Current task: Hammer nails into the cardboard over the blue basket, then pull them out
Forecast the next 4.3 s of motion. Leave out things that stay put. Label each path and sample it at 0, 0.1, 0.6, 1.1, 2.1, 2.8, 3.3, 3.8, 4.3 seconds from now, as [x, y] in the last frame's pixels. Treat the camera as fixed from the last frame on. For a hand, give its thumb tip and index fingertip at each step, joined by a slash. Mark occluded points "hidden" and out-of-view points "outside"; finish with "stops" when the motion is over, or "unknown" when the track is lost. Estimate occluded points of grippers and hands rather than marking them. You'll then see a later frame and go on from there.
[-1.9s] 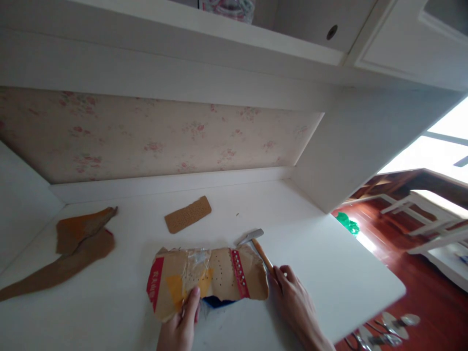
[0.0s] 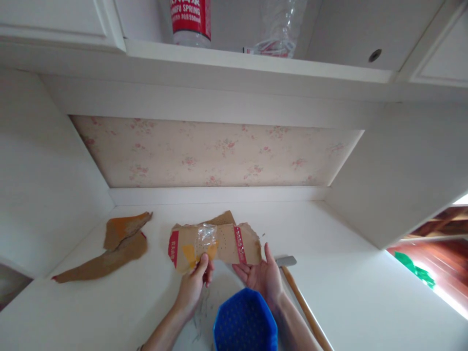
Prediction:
large cardboard piece with red stripes and tape: [214, 244] [217, 247] [215, 245] [209, 248] stops
left hand: [209, 255]/[213, 270] [209, 255]/[213, 271] [233, 258]/[233, 263] [232, 257]/[236, 265] [229, 257]/[232, 271] [231, 259]/[230, 280] [228, 259]/[229, 273] [228, 259]/[231, 268] [229, 259]/[232, 266]
right hand: [261, 243]/[240, 245] [259, 243]/[238, 246] [248, 248]/[235, 249] [244, 253]/[234, 249] [242, 259]/[233, 256] [239, 265]/[231, 257] [236, 270]/[230, 260] [236, 274]/[230, 257] [235, 277]/[229, 260]

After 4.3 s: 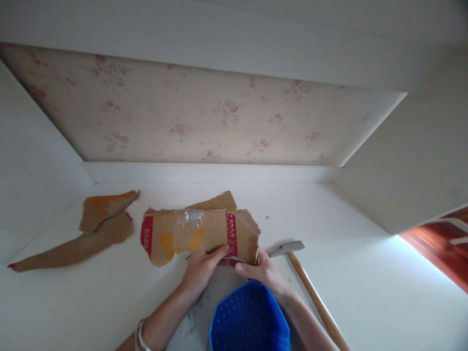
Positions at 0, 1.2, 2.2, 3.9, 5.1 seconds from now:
large cardboard piece with red stripes and tape: [201, 233] [204, 234] [216, 236] [205, 234] hidden
right hand: [237, 271]/[229, 248] [238, 278]/[231, 253] [242, 250]/[238, 235] [255, 237]/[255, 235] [239, 247]/[233, 242]

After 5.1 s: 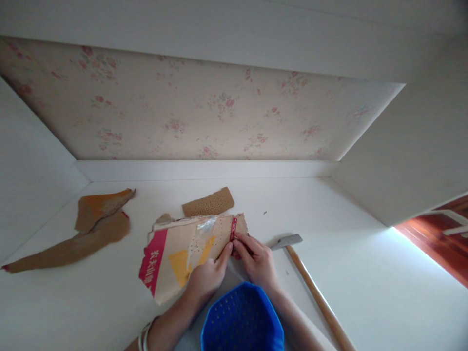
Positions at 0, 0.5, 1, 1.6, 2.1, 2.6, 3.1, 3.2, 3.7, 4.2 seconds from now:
large cardboard piece with red stripes and tape: hidden [188, 235] [173, 231] [196, 229] [207, 230] [206, 230] [207, 231] [207, 230] [210, 233] [212, 231]
right hand: [236, 243]/[231, 238] [246, 238]/[241, 240] [240, 239]/[233, 241] [236, 248]/[232, 240] [232, 249]/[230, 242] [231, 248]/[229, 229] [230, 246]/[229, 230] [231, 247]/[230, 228] [235, 248]/[228, 241] [238, 243]/[232, 250]

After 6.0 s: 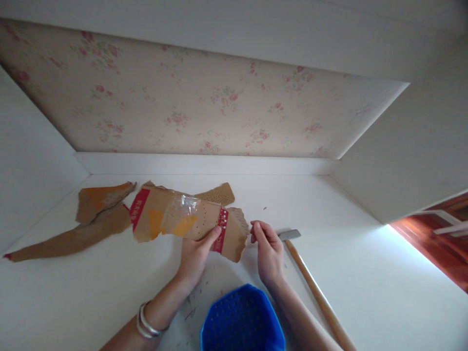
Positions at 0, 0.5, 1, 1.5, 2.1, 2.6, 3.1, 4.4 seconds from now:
large cardboard piece with red stripes and tape: [190, 217] [181, 226] [172, 236] [152, 225] [207, 223] [213, 228] [215, 230] [217, 233]
right hand: [256, 224]/[250, 225] [236, 236]/[232, 235] [252, 235]/[248, 239] [238, 235]/[238, 238] [239, 241]/[237, 226] [233, 242]/[233, 239] [235, 242]/[236, 240] [237, 235]/[234, 237]

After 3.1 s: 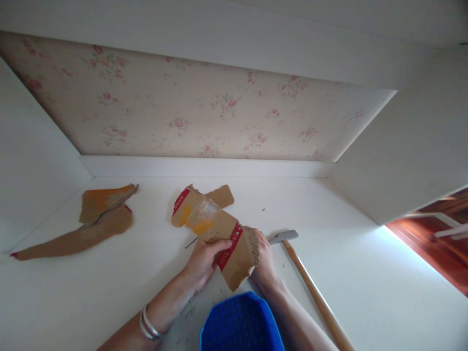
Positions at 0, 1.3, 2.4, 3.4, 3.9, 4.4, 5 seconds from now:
large cardboard piece with red stripes and tape: [215, 229] [216, 231] [215, 227] [198, 219] [20, 259] [64, 321] [218, 335]
left hand: [234, 241]/[231, 230] [229, 238]/[229, 232] [231, 238]/[228, 231] [222, 234]/[216, 234] [124, 245]/[124, 248] [148, 322]/[136, 306] [232, 335]/[215, 304]
right hand: [234, 241]/[235, 240] [236, 234]/[233, 236] [236, 236]/[231, 241] [240, 242]/[224, 238] [241, 233]/[238, 232] [215, 246]/[212, 238] [298, 296]/[283, 276]

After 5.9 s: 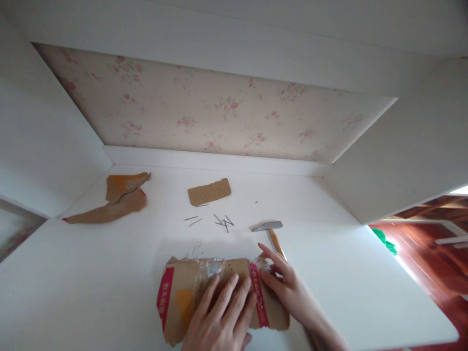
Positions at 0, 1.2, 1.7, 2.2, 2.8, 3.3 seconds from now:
large cardboard piece with red stripes and tape: [222, 294] [228, 273] stops
left hand: [257, 327]/[254, 297] [252, 312]/[258, 296] [249, 309]/[258, 293] [251, 306]/[260, 288] [259, 312]/[259, 289] [259, 309]/[261, 288]
right hand: [262, 268]/[255, 250] [251, 259]/[258, 276] [257, 252]/[253, 261] [233, 220]/[234, 216] [232, 224]/[231, 218] [237, 220]/[237, 216]

